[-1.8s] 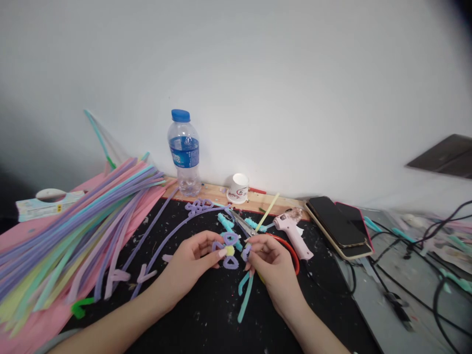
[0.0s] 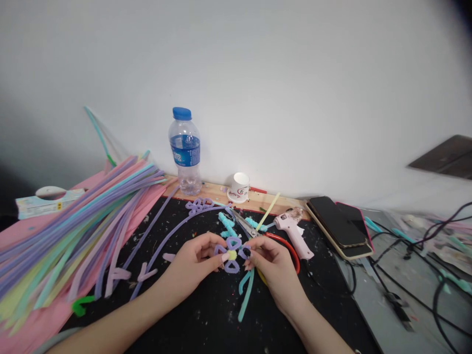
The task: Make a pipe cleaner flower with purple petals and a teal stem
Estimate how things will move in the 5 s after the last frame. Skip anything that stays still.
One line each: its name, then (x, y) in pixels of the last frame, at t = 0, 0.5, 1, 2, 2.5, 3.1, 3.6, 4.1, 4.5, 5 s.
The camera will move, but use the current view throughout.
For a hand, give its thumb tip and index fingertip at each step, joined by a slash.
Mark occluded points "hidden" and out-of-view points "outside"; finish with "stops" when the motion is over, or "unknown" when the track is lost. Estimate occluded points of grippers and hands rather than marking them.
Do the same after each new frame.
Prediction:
right hand: (245, 250)/(245, 248) (243, 252)/(244, 252) (241, 254)/(244, 254) stops

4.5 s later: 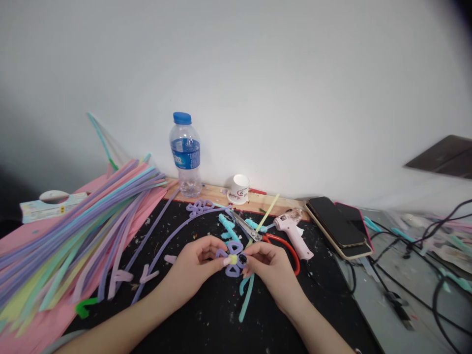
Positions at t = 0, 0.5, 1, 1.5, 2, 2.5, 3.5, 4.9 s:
right hand: (240, 258)/(242, 258) (240, 258)/(242, 258) (241, 258)/(243, 258) (240, 257)/(242, 259) (240, 257)/(242, 260) (240, 258)/(242, 260) (241, 254)/(244, 253) (243, 258)/(246, 277)

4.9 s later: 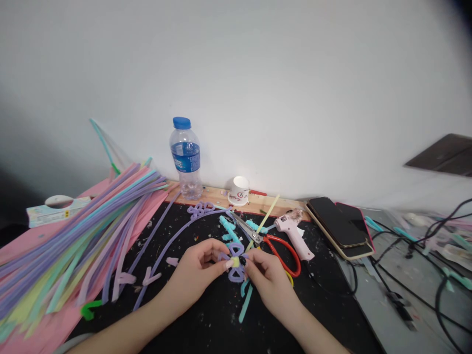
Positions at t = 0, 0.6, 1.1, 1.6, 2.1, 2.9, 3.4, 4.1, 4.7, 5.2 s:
purple pipe cleaner flower with yellow center: (235, 263) (235, 262) (233, 258) (232, 258) (234, 263) (234, 258) (233, 258) (234, 261) (233, 262) (210, 233)
purple pipe cleaner petal loop: (243, 263) (243, 262) (244, 259) (243, 257) (244, 254) (247, 253) (245, 253) (245, 256) (245, 257) hidden
left hand: (232, 262)/(230, 257) (233, 262)/(231, 256) (230, 260)/(228, 252) (235, 266)/(232, 250) (234, 269)/(235, 252) (229, 262)/(232, 237) (224, 257)/(235, 239) (225, 258)/(234, 244) (224, 258)/(233, 245) (214, 232)/(209, 218)
right hand: (243, 260)/(247, 278) (243, 260)/(246, 279) (248, 251)/(250, 270) (243, 255)/(247, 265) (242, 254)/(245, 257) (245, 249)/(248, 261) (243, 252)/(247, 266) (244, 251)/(242, 252) (244, 253)/(244, 255) (254, 256)/(248, 246)

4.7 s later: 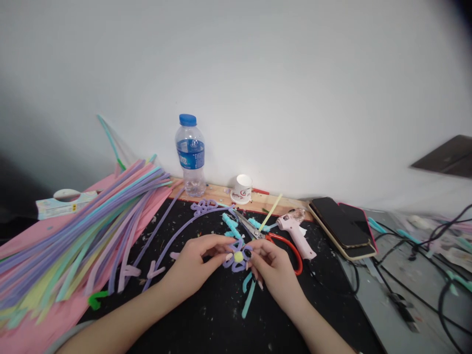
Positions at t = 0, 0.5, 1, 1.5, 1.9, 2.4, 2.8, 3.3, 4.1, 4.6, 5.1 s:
purple pipe cleaner flower with yellow center: (238, 257) (215, 228) (214, 228) (233, 284) (223, 266) stops
twisted teal pipe cleaner piece: (234, 230) (234, 230) (234, 230) (234, 230) (231, 221) (243, 208) (238, 225) (266, 198) (241, 217) (239, 221) (248, 212)
left hand: (227, 254)/(236, 242) (217, 229)/(212, 215) (219, 229)/(217, 219) (236, 286)/(240, 275) (218, 240)/(222, 241) (210, 225)/(220, 224) (219, 231)/(224, 229) (228, 241)/(234, 243) (226, 241)/(231, 243) (217, 238)/(224, 239) (218, 233)/(224, 232)
right hand: (246, 250)/(246, 252) (256, 253)/(251, 243) (265, 259)/(264, 241) (252, 235)/(247, 226) (242, 234)/(233, 223) (254, 220)/(245, 217) (243, 237)/(232, 241) (255, 199)/(247, 210) (241, 223)/(237, 221) (240, 228)/(240, 229) (244, 216)/(236, 211)

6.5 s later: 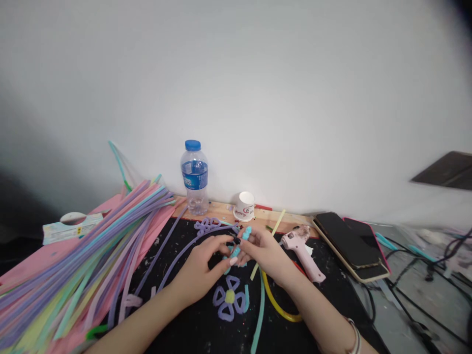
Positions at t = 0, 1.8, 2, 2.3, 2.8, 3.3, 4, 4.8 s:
twisted teal pipe cleaner piece: (240, 245) (219, 242) (228, 247) (233, 256) (229, 243) (231, 250) (232, 250) (235, 246)
pink hot glue gun: (300, 248) (307, 243) (294, 260) (281, 270) (288, 265) (287, 263) (289, 265) (290, 270)
left hand: (231, 257)/(234, 241) (224, 248)/(216, 256) (228, 255)/(226, 259) (233, 265)/(232, 267) (224, 250)/(223, 258) (233, 249)/(231, 247) (232, 258)/(236, 249) (230, 257)/(233, 242)
right hand: (236, 242)/(239, 239) (298, 254)/(297, 242) (284, 270)/(282, 270) (273, 282)/(274, 288) (279, 275)/(279, 283) (277, 272)/(278, 278) (278, 273)/(277, 277) (278, 279)/(281, 288)

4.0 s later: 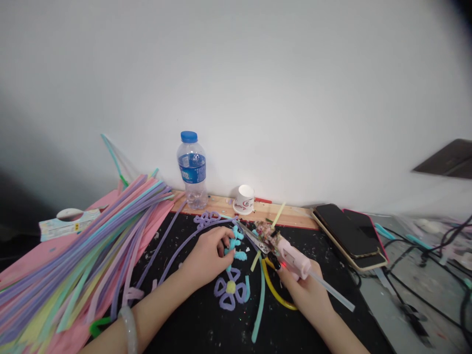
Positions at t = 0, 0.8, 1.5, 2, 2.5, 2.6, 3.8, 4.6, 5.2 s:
twisted teal pipe cleaner piece: (232, 243) (235, 239) (238, 244) (238, 245) (238, 244) (238, 243) (215, 229) (217, 235) (236, 248)
twisted teal pipe cleaner piece: (239, 235) (239, 235) (239, 235) (239, 235) (239, 235) (239, 235) (239, 235) (249, 238) (241, 247)
pink hot glue gun: (290, 256) (290, 261) (285, 260) (286, 260) (286, 260) (285, 259) (295, 232) (300, 237) (300, 237)
left hand: (233, 251)/(236, 241) (231, 249)/(233, 235) (232, 255)/(239, 244) (232, 255)/(239, 245) (232, 254)/(237, 244) (232, 254)/(236, 244) (215, 229)/(212, 228) (221, 235)/(218, 233) (236, 255)/(232, 253)
right hand: (278, 264)/(278, 268) (278, 270)/(281, 278) (276, 269)/(276, 275) (278, 269)/(280, 278) (278, 268)/(282, 281) (278, 268)/(282, 280) (285, 237)/(282, 229) (257, 243)/(256, 243) (254, 253)/(252, 257)

